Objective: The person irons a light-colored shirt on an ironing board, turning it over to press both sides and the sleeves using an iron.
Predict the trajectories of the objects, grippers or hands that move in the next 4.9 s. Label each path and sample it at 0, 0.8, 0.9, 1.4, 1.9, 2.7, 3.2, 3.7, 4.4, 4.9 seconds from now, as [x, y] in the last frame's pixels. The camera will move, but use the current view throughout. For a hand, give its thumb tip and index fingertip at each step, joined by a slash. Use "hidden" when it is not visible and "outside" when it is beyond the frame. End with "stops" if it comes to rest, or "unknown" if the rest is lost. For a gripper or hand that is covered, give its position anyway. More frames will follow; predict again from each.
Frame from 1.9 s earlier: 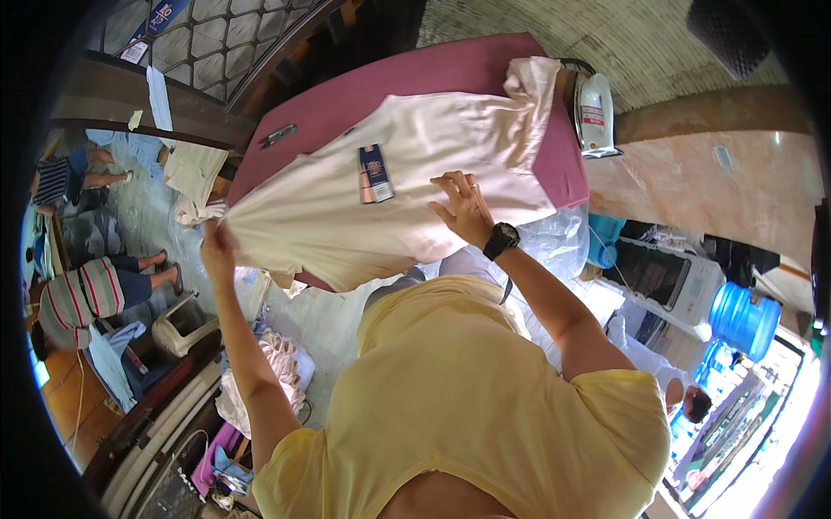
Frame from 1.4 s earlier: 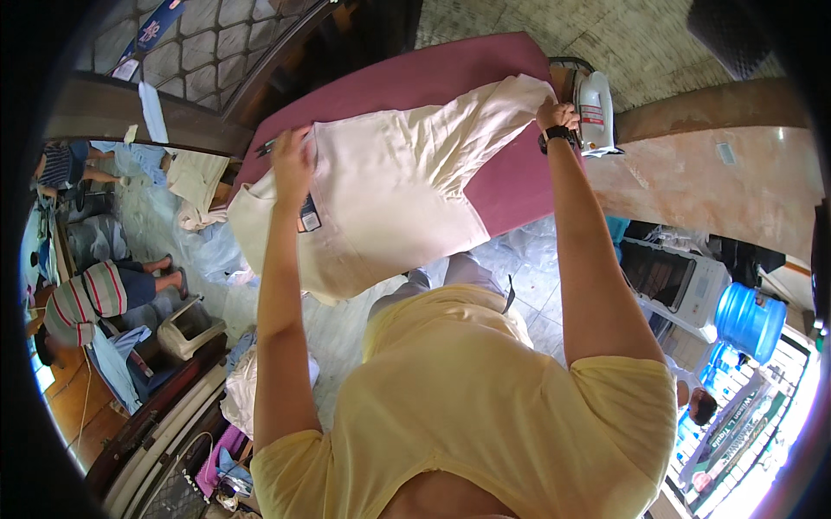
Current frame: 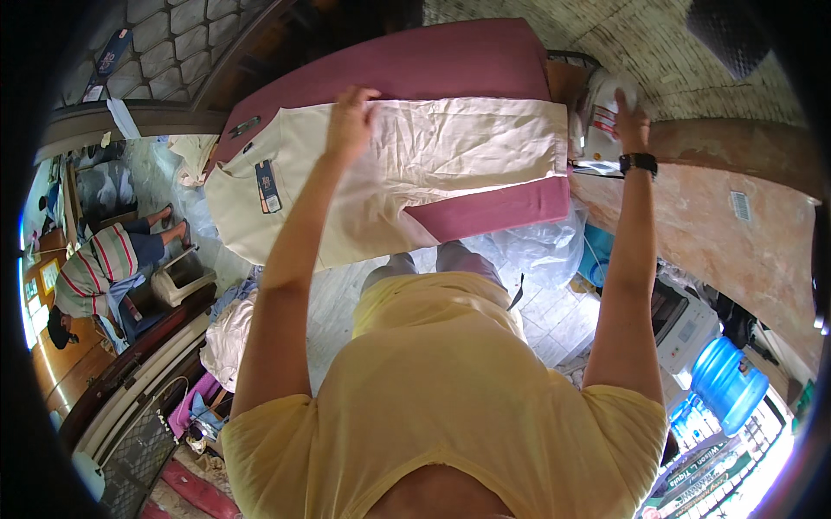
cream long-sleeved shirt with tag: [357, 182] [321, 183] [327, 187] [337, 181] [355, 184] stops
white electric iron: [602, 119] [360, 124] [343, 118] [411, 207] [334, 142] [455, 196] [476, 153] [454, 146] [516, 144] [394, 161]
left hand: [379, 109]/[378, 97] [380, 167]/[361, 162] [406, 205]/[390, 197] [392, 211]/[385, 203] [314, 136]/[308, 132] [411, 75]/[413, 71] [498, 48]/[502, 49] [411, 67]/[408, 67] [371, 105]/[365, 99] [332, 108]/[323, 101]
right hand: [611, 87]/[616, 105] [354, 120]/[390, 108] [335, 113]/[375, 105] [432, 217]/[459, 196] [348, 120]/[376, 117] [449, 182]/[454, 196] [456, 135]/[446, 144] [436, 127]/[432, 132] [519, 121]/[510, 132] [404, 160]/[420, 140]

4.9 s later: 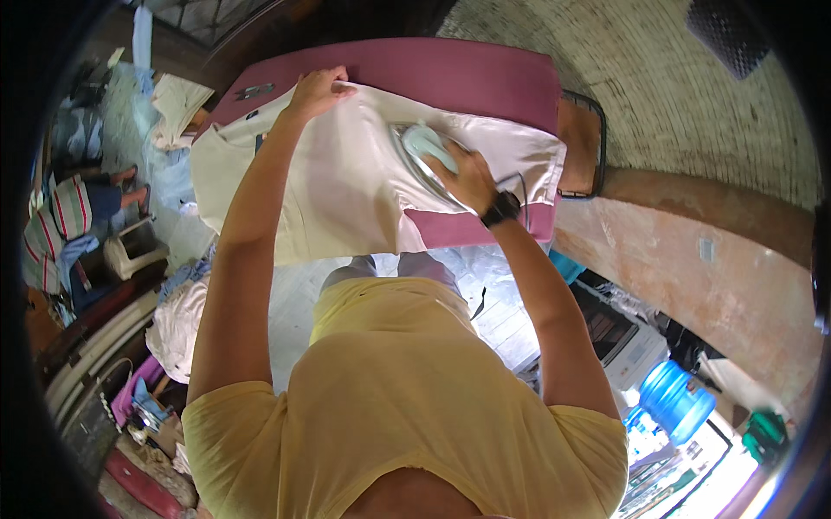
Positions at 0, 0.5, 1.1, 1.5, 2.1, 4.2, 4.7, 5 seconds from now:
cream long-sleeved shirt with tag: [344, 175] [338, 178] [335, 176] [344, 173] [339, 197] outside [312, 178] [308, 171]
white electric iron: [432, 162] [422, 194] [366, 101] [572, 192] [587, 159] stops
left hand: [348, 93]/[339, 84] [337, 97]/[331, 87] [317, 87]/[325, 78] [315, 99]/[311, 97] [280, 147]/[285, 145] unknown
right hand: [422, 162]/[437, 146] [415, 195]/[431, 185] [355, 84]/[375, 87] [574, 165]/[577, 171] [594, 128]/[604, 137] unknown

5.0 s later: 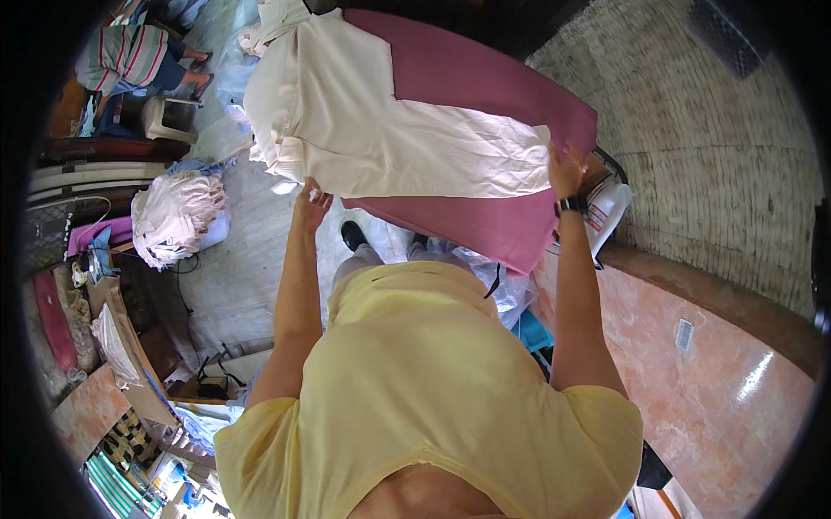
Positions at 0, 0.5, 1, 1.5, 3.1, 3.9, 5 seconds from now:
cream long-sleeved shirt with tag: [351, 117] [354, 109] [358, 114] [336, 100] [336, 111] [330, 115] [346, 120]
white electric iron: [605, 214] [605, 214] [595, 221] [476, 165] [397, 164] [406, 122] [450, 105]
left hand: [305, 177]/[311, 191] [382, 148]/[375, 134] [475, 160]/[481, 139] [389, 106]/[393, 97] [345, 189]/[347, 187] [329, 193]/[337, 193] [324, 205]/[326, 207]
right hand: [554, 151]/[563, 145] [503, 137]/[512, 125] [616, 197]/[629, 213] [468, 162]/[489, 137] [388, 164]/[400, 158] [393, 118]/[405, 121] [435, 108]/[446, 109]

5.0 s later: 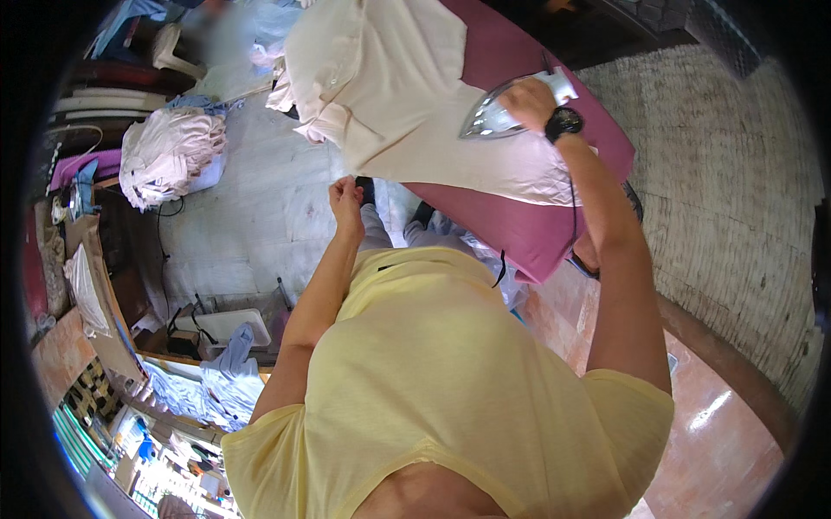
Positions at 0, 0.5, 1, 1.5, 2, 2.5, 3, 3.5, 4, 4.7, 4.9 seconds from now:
cream long-sleeved shirt with tag: [396, 91] [403, 96] [403, 96] [395, 73] [462, 128] [476, 131] [501, 140] [489, 127] [471, 124] [408, 69] [405, 71]
white electric iron: [512, 106] [508, 121] [527, 182] [505, 194] [525, 201] [545, 177] [540, 205] [531, 205] [579, 171] [548, 154] [562, 127]
left hand: [349, 176]/[350, 178] [331, 150]/[329, 150] [437, 73]/[435, 66] [545, 127]/[544, 121] [591, 158]/[595, 156] [593, 172]/[598, 176] [584, 190]/[591, 185] [578, 147]/[586, 142] [555, 110]/[548, 98] [514, 113]/[513, 105] [510, 95]/[511, 89]
right hand: [496, 105]/[504, 108] [482, 118]/[491, 125] [526, 173]/[532, 188] [496, 194]/[520, 207] [523, 184]/[536, 205] [549, 158]/[537, 175] [556, 200]/[531, 204] [539, 190]/[526, 204] [577, 143]/[577, 163] [551, 137]/[556, 155] [564, 104]/[567, 127]

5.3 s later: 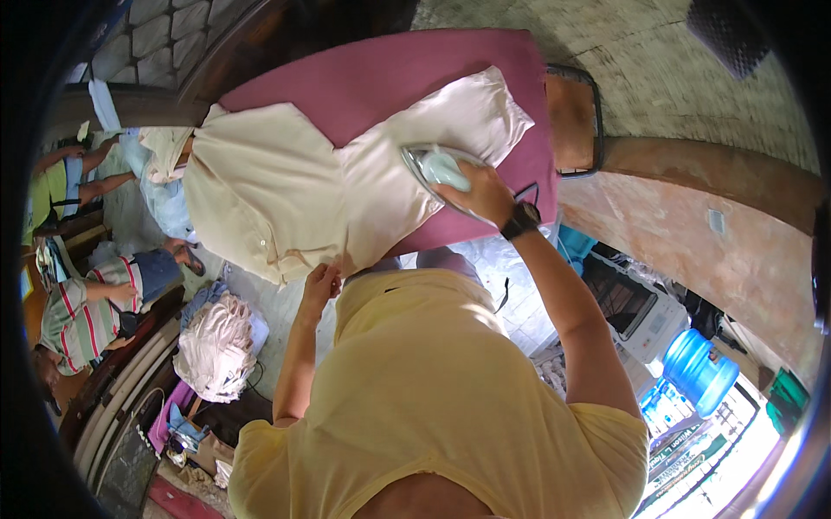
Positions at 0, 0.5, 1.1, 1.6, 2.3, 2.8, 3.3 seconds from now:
cream long-sleeved shirt with tag: [312, 188] [314, 191] [315, 190] [317, 182] [310, 178] [305, 208] [306, 207]
white electric iron: [445, 178] [440, 187] [482, 141] [541, 157] [584, 132] [583, 146] [583, 146]
left hand: [336, 263]/[340, 273] [346, 275]/[353, 269] [355, 270]/[344, 262] [340, 270]/[330, 274] [326, 252]/[318, 248] [257, 252]/[251, 247] [300, 139]/[307, 116]
right hand: [438, 186]/[452, 168] [426, 191]/[436, 170] [478, 101]/[496, 103] [534, 115]/[544, 112] [577, 91]/[587, 96] [470, 90]/[483, 76] [329, 129]/[332, 119]

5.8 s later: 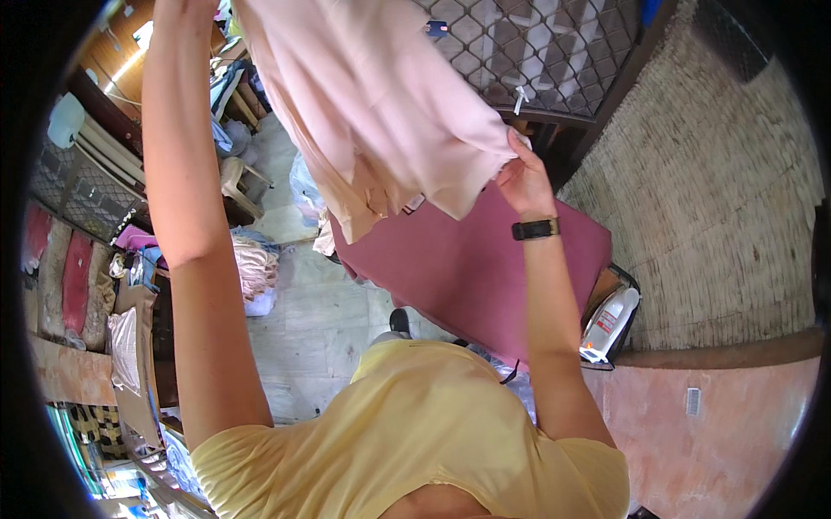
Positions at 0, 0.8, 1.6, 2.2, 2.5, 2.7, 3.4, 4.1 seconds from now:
cream long-sleeved shirt with tag: [377, 104] [330, 113] [217, 132] [241, 173] [271, 171] [283, 154] [345, 96] [361, 140]
crumpled cream shirt: [325, 236] [325, 236] [325, 236] [325, 236] [325, 236] [325, 236] [325, 236] [340, 224]
right hand: [533, 129]/[512, 122] outside [248, 23]/[252, 14] [319, 106]/[317, 102] [339, 106]/[334, 102] [343, 90]/[338, 89] [396, 81]/[400, 81] [349, 200]/[355, 204]

